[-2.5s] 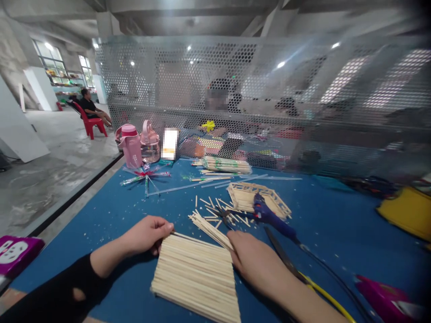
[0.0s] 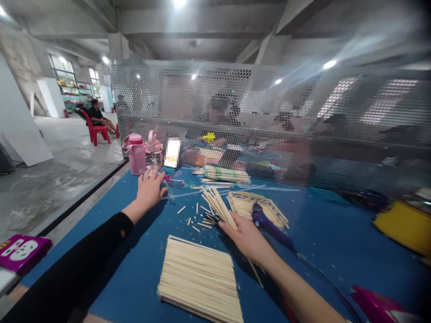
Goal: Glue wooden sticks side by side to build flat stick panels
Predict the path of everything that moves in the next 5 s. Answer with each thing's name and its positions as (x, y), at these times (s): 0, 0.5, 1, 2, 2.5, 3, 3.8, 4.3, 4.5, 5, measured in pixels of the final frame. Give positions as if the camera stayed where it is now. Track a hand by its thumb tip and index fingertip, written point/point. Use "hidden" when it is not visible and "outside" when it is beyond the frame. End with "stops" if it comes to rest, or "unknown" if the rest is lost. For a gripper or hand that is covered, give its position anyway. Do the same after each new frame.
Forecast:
bunch of long wooden sticks: (221, 210) (223, 211) (201, 226) (207, 238) (206, 236) (204, 240) (202, 235) (201, 235) (202, 235) (207, 236)
colorful plastic wrappers: (166, 181) (70, 163) hidden hidden hidden hidden hidden hidden hidden hidden
left hand: (164, 189)/(164, 176) (71, 163)/(75, 165) (123, 161)/(123, 158) (173, 220)/(175, 211) (183, 227)/(188, 229) (181, 230)/(186, 231) (168, 233)/(174, 227) (161, 234)/(162, 221) (165, 235)/(171, 229) (179, 226)/(180, 227)
right hand: (220, 221)/(215, 216) (222, 221)/(216, 216) (214, 241)/(209, 239) (260, 272)/(250, 249) (253, 249)/(238, 235) (239, 245)/(218, 223) (235, 251)/(234, 255) (234, 254)/(234, 251) (229, 247)/(231, 247) (245, 269)/(245, 275)

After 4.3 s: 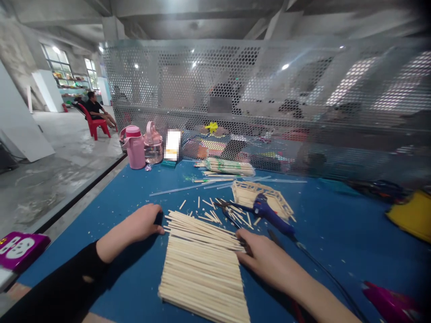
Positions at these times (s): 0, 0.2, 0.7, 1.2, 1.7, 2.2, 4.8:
flat wooden stick panel: (203, 278) (203, 278) (203, 278) (203, 278) (203, 278) (203, 278) (205, 268)
single long wooden stick: hidden hidden hidden hidden (224, 251) (218, 248) (258, 244)
left hand: (162, 230)/(163, 217) (166, 231)/(172, 225) (179, 223)/(180, 223) (175, 222)/(171, 232) (179, 225)/(176, 238) (182, 233)/(179, 244) (179, 222)/(178, 222)
right hand: (238, 250)/(238, 248) (232, 243)/(235, 243) (249, 267)/(249, 273) (237, 244)/(237, 256) (249, 256)/(242, 259) unknown

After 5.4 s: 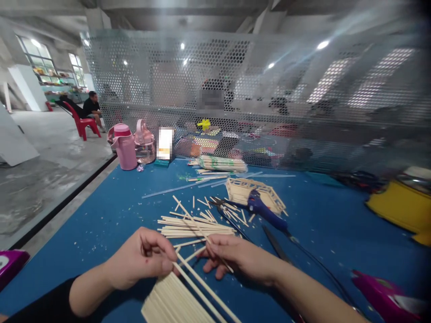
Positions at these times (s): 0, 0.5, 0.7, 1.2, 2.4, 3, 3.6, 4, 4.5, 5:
flat wooden stick panel: (185, 303) (204, 289) (204, 285) (208, 290) (199, 283) (201, 287) (205, 255) stops
single long wooden stick: (200, 231) (195, 222) (193, 235) (201, 223) (196, 232) (180, 214) (226, 200) (234, 218) (208, 223) (208, 226)
left hand: (173, 268)/(174, 261) (170, 243)/(169, 237) (169, 238)/(169, 233) (172, 240)/(172, 235) (153, 229)/(151, 224) (172, 232)/(169, 228) (175, 216)/(174, 214) (174, 218)/(172, 215) (171, 218)/(173, 214) (172, 218)/(172, 209)
right hand: (206, 246)/(207, 255) (203, 240)/(202, 235) (209, 236)/(213, 248) (207, 242)/(211, 231) (218, 257)/(216, 243) (202, 219)/(204, 222) (256, 219)/(249, 217) (253, 235)/(251, 240) (247, 235)/(240, 234) (248, 236)/(239, 234)

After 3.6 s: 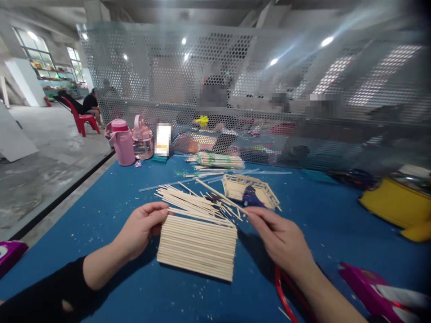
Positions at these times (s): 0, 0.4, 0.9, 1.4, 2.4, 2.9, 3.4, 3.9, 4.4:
flat wooden stick panel: (198, 246) (199, 244) (199, 243) (199, 243) (198, 243) (197, 257) (198, 262) stops
single long wooden stick: (221, 195) (227, 212) (202, 217) (202, 219) (202, 219) (199, 224) (199, 232) stops
left hand: (170, 209)/(169, 207) (169, 211)/(168, 209) (166, 211)/(168, 207) (167, 211)/(168, 203) (169, 212)/(168, 208) (168, 214)/(167, 212) (172, 222)/(170, 222) (165, 221)/(169, 218) (170, 220)/(171, 222)
right hand: (249, 212)/(242, 211) (245, 227)/(243, 232) (240, 228)/(233, 226) (240, 228)/(231, 226) (240, 226)/(236, 231) (230, 225)/(232, 236) (231, 236)/(228, 245) stops

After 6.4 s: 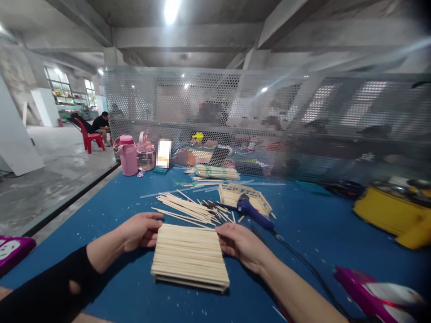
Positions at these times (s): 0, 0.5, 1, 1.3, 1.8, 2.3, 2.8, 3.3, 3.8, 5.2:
blue-handled cutting pliers: (213, 206) (213, 206) (213, 206) (213, 206) (213, 206) (213, 206) (213, 206) (213, 206) (220, 212) (215, 181)
left hand: (167, 224)/(164, 217) (167, 224)/(165, 218) (167, 224)/(165, 219) (168, 225)/(166, 217) (162, 224)/(164, 215) (160, 223)/(161, 218) (204, 224)/(199, 230) (205, 219)/(200, 229) (191, 211)/(186, 225) (204, 219)/(212, 225)
right hand: (212, 228)/(219, 234) (217, 230)/(216, 236) (220, 234)/(216, 240) (219, 233)/(215, 239) (216, 233)/(212, 237) (217, 231)/(215, 235) (216, 225)/(210, 222) (228, 215)/(219, 212) (225, 222)/(224, 225) (221, 204)/(210, 207)

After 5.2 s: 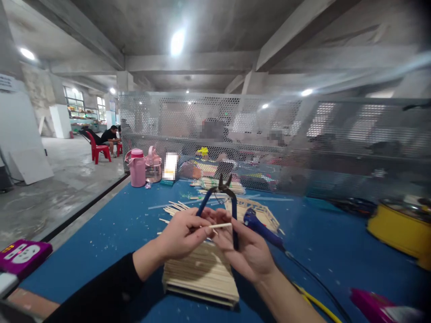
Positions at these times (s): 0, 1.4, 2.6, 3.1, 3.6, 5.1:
flat wooden stick panel: (199, 275) (199, 275) (199, 275) (199, 275) (199, 275) (201, 263)
blue-handled cutting pliers: (222, 191) (215, 218) (212, 209) (234, 242) (231, 249) (231, 249)
short wooden stick piece: (220, 226) (201, 202) (206, 203) hidden hidden hidden
left hand: (213, 227)/(220, 233) (199, 210)/(202, 219) (203, 206)/(197, 223) (193, 208)/(202, 205) (198, 228)/(210, 223) (179, 224)/(179, 227)
right hand: (228, 213)/(218, 215) (233, 243)/(216, 211) (227, 232)/(219, 206) (244, 252)/(253, 251) (240, 243)/(233, 227) (219, 239)/(218, 246)

